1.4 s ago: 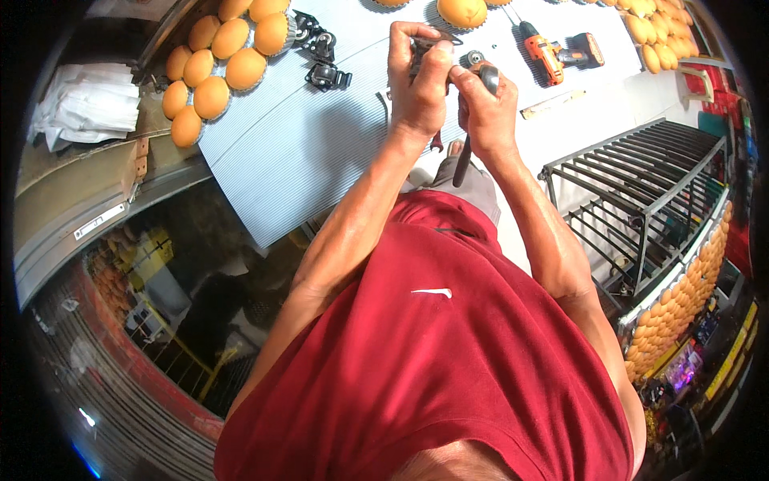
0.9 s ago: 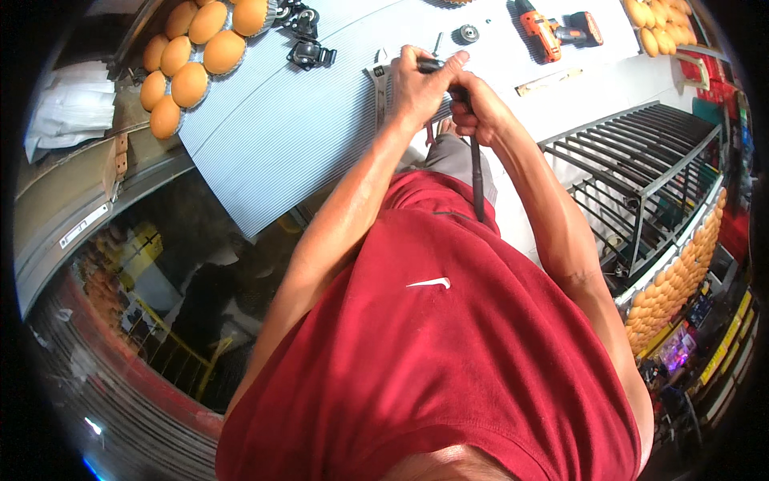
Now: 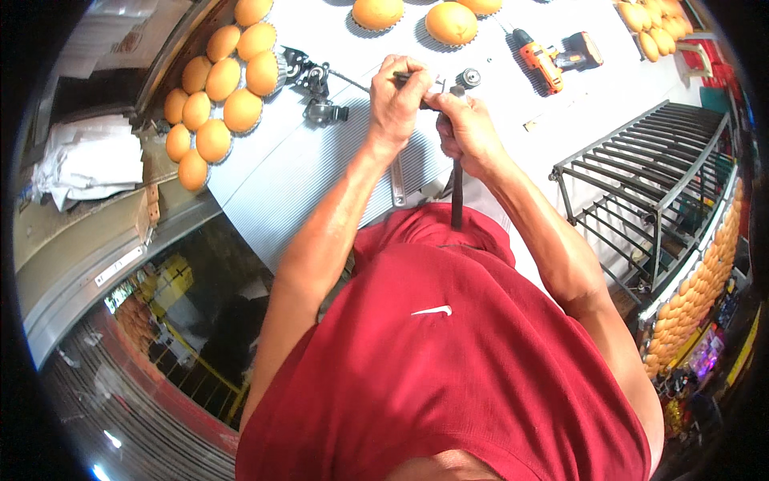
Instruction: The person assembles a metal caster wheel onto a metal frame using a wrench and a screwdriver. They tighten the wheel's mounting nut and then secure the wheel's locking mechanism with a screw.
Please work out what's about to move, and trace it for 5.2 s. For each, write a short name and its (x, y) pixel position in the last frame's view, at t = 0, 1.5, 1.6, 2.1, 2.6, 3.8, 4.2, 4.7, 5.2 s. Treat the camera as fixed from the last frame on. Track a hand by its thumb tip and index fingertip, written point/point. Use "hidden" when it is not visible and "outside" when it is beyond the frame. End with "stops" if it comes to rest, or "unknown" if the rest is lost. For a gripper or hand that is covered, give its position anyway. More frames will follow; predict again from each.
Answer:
black ratchet wrench: (458, 156) (496, 193) (494, 193) (499, 197) (496, 186) (474, 198) (487, 170) (468, 175) (428, 152)
black caster wheel: (415, 87) (459, 131) (459, 131) (476, 137) (458, 119) (437, 95) (442, 104) (422, 100) (368, 93)
black caster bracket with brake: (411, 81) (461, 122) (461, 121) (478, 123) (462, 109) hidden (440, 92) (420, 91) (374, 85)
left hand: (434, 74)/(430, 79) (451, 104)/(461, 117) (450, 108)/(460, 117) (470, 127)/(477, 129) (437, 94)/(465, 91) (419, 63)/(448, 71) (410, 51)/(452, 83) (399, 64)/(425, 77) (338, 72)/(370, 65)
right hand: (437, 94)/(427, 105) (478, 130)/(476, 140) (479, 130)/(477, 142) (488, 134)/(481, 144) (469, 132)/(471, 142) (461, 105)/(464, 128) (445, 136)/(460, 139) (432, 130)/(452, 139) (397, 122)/(408, 119)

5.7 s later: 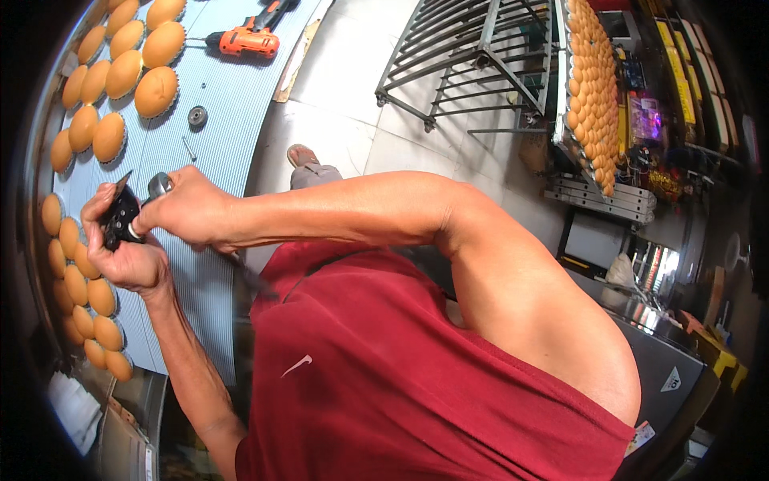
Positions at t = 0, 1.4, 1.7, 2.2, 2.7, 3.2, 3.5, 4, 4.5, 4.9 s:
black ratchet wrench: (216, 244) (213, 198) (207, 206) (216, 223) (211, 174) (196, 209) (189, 209) (185, 182) (175, 184) (175, 188)
black caster wheel: (118, 226) (154, 170) (154, 196) (152, 207) (161, 188) (147, 170) (143, 178) (138, 181) (134, 184) (131, 196)
black caster bracket with brake: (120, 210) (138, 167) (140, 190) (142, 191) (156, 176) (159, 175) (149, 172) (143, 196) (139, 201) (138, 211)
left hand: (91, 231)/(107, 198) (157, 193)/(116, 164) (144, 212)/(125, 184) (153, 214)/(139, 182) (164, 190)/(154, 163) (156, 182)/(142, 171) (151, 182)/(141, 168) (144, 187)/(135, 171) (141, 188)/(134, 176) (135, 195)/(128, 185)
right hand: (142, 234)/(157, 221) (163, 143)/(180, 145) (161, 174)/(179, 167) (166, 192)/(187, 190) (183, 183)/(201, 168) (160, 149)/(178, 163) (155, 173)/(178, 171) (173, 207)/(173, 167) (164, 212)/(159, 168) (169, 216)/(152, 172)

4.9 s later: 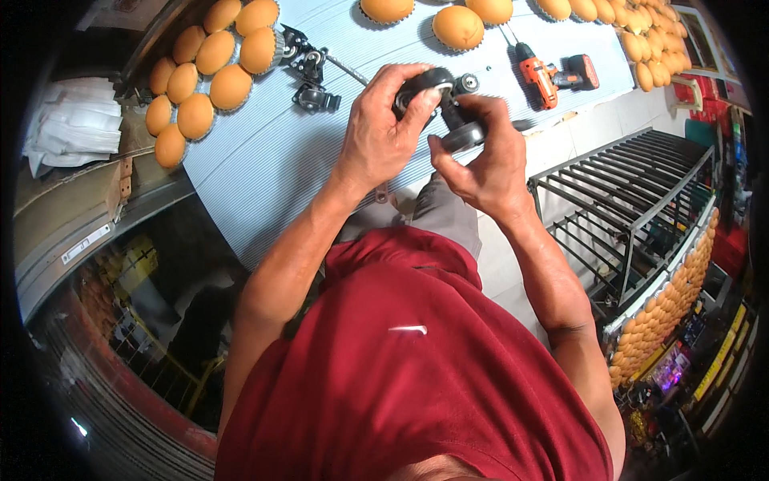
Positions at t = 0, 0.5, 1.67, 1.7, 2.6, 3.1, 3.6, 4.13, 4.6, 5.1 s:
black ratchet wrench: (469, 133) (465, 140) (457, 137) (451, 140) (424, 128) (424, 114) (386, 105) (347, 103) stops
black caster wheel: (427, 87) (425, 89) (409, 89) (410, 89) (395, 82) (346, 84) (294, 102) (331, 100) (340, 100) (357, 111)
black caster bracket with brake: (417, 101) (413, 105) (403, 112) (403, 112) (387, 101) (359, 97) (311, 106) (342, 80) (348, 85) (362, 102)
left hand: (436, 92)/(429, 75) (435, 100)/(424, 86) (423, 101)/(416, 88) (420, 100)/(413, 89) (403, 89)/(392, 83) (343, 83)/(350, 80) (296, 109)/(293, 92) (340, 115)/(323, 86) (350, 118)/(334, 92) (365, 127)/(349, 106)
right hand: (436, 138)/(464, 100) (436, 145)/(463, 103) (427, 146)/(441, 110) (427, 145)/(440, 107) (421, 129)/(422, 97) (389, 105)/(416, 66) (366, 71)/(375, 67) (349, 93)/(356, 117) (363, 110)/(369, 113) (374, 103)/(381, 127)

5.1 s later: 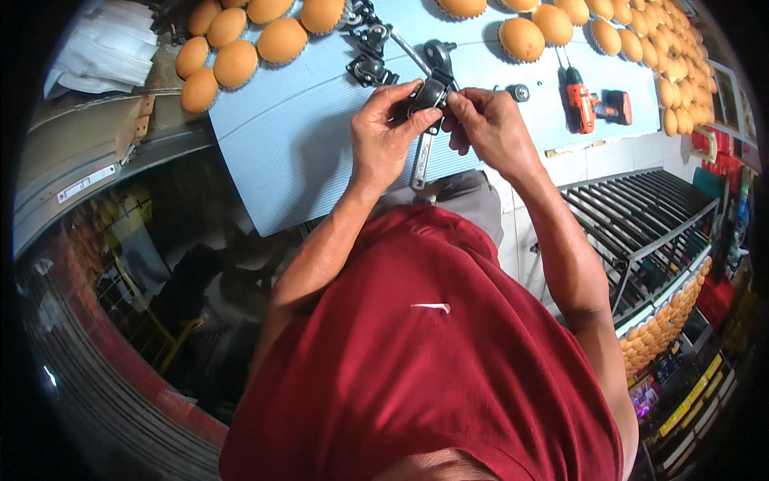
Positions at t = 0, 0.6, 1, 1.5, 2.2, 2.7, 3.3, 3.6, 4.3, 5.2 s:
black caster wheel: (429, 96) (397, 102) (390, 117) (390, 121) (390, 121) (390, 126) (396, 124) (400, 118) (553, 184) (584, 288)
black caster bracket with brake: (436, 89) (398, 95) (386, 109) (386, 113) (387, 114) (386, 116) (390, 117) (390, 118) (467, 135) hidden
silver axle bolt: hidden hidden hidden hidden hidden (378, 120) (382, 124) (380, 115) (551, 175) (603, 249)
left hand: (434, 113)/(421, 89) (403, 118)/(391, 97) (395, 131)/(382, 114) (377, 122)/(380, 118) (379, 120)/(382, 123) (375, 113)/(374, 117) (381, 125)/(385, 120) (371, 117)/(374, 112) (549, 177)/(550, 171) (606, 246)/(603, 245)
right hand: (450, 93)/(448, 117) (413, 105)/(413, 115) (404, 122)/(404, 124) (403, 117)/(404, 127) (404, 123)/(405, 130) (407, 120)/(405, 127) (401, 137)/(403, 116) (398, 134)/(401, 106) (566, 188)/(544, 184) (587, 288)/(579, 285)

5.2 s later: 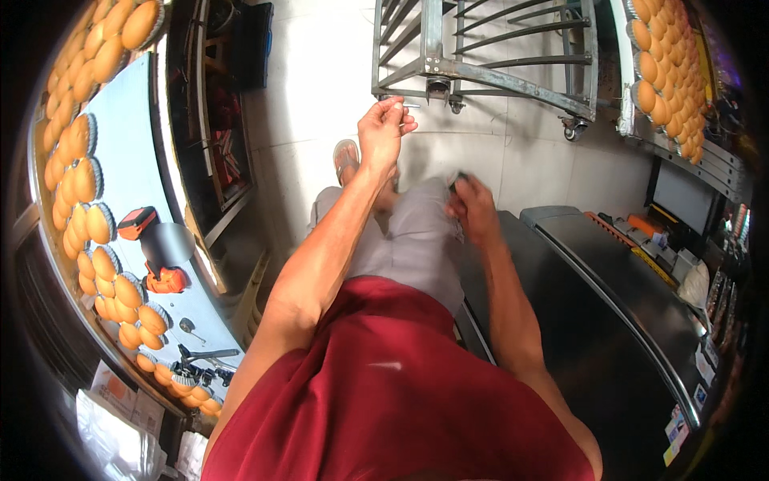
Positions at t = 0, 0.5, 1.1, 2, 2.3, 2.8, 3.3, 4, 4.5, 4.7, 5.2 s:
black caster wheel: (459, 184) (434, 117) (441, 107) stops
silver axle bolt: (407, 106) (410, 107) (420, 105) stops
left hand: (399, 105)/(403, 100) (401, 104)/(403, 101) (407, 103)/(413, 98) (418, 107)/(419, 101) (418, 110)/(421, 103) (418, 110)/(420, 104) (418, 107)/(422, 103) (426, 106)/(423, 98) (418, 104)/(414, 101) stops
right hand: (459, 181)/(451, 188) (431, 122)/(430, 123) (446, 104)/(438, 121) (454, 102)/(445, 121) (456, 105)/(446, 121) (456, 103)/(447, 121) (455, 101)/(437, 114) (451, 92)/(432, 104) (448, 101)/(435, 110) (453, 100)/(434, 109) (454, 98)/(440, 111)

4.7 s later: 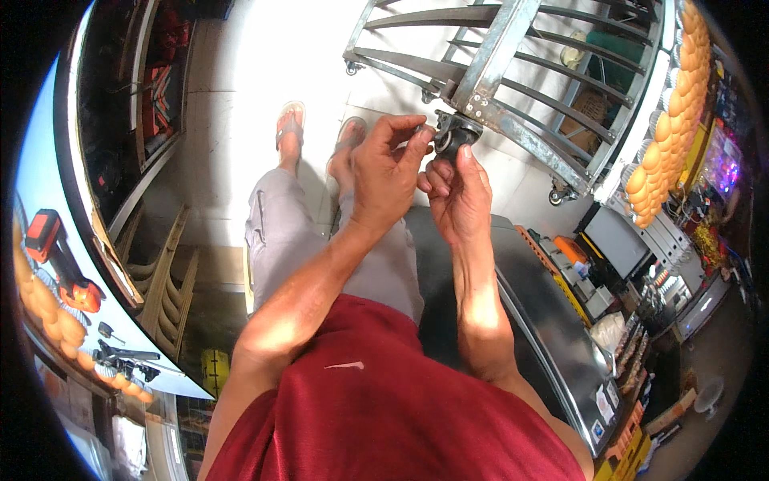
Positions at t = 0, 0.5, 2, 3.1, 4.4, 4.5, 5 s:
black caster wheel: (451, 142) (456, 141) (462, 145) (442, 139) (427, 137) stops
black swivel caster fork: (458, 127) (458, 127) (468, 130) (451, 126) (437, 125) stops
left hand: (425, 135)/(421, 124) (423, 133)/(419, 122) (434, 139)/(433, 129) (425, 136)/(435, 125) (405, 138)/(408, 126) (406, 136)/(409, 124) (414, 131)/(418, 120)
right hand: (471, 145)/(439, 141) (473, 143)/(446, 147) (477, 147)/(453, 151) (440, 154)/(449, 144) (426, 153)/(449, 145) stops

